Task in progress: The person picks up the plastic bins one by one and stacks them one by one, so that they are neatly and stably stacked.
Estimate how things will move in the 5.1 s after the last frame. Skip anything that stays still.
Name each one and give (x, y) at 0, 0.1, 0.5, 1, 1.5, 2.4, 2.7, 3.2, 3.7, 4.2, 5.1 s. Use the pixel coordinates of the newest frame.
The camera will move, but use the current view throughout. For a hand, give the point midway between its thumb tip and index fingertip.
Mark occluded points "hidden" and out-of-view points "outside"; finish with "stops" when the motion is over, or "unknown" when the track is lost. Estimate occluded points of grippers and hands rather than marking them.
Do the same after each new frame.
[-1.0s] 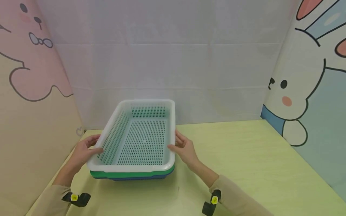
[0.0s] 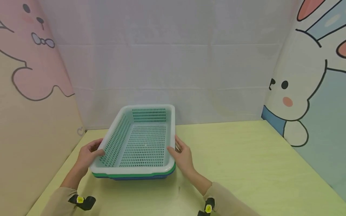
white perforated plastic bin: (139, 142) (139, 142) (140, 143) (139, 144) (139, 144) (140, 144) (140, 144) (144, 144) (149, 143) (154, 143) (164, 143)
green plastic bin: (134, 176) (134, 176) (134, 176) (134, 176) (134, 176) (134, 176) (134, 176) (139, 177) (144, 177) (151, 176) (162, 176)
blue plastic bin: (139, 179) (139, 179) (139, 179) (139, 179) (139, 179) (139, 179) (139, 179) (143, 179) (148, 179) (154, 179) (164, 179)
left hand: (103, 146) (103, 146) (103, 147) (104, 147) (105, 146) (104, 146) (104, 146) (108, 146) (113, 147) (118, 147) (127, 146)
right hand: (171, 140) (171, 141) (171, 142) (171, 142) (171, 141) (171, 141) (171, 142) (176, 142) (181, 142) (186, 141) (196, 141)

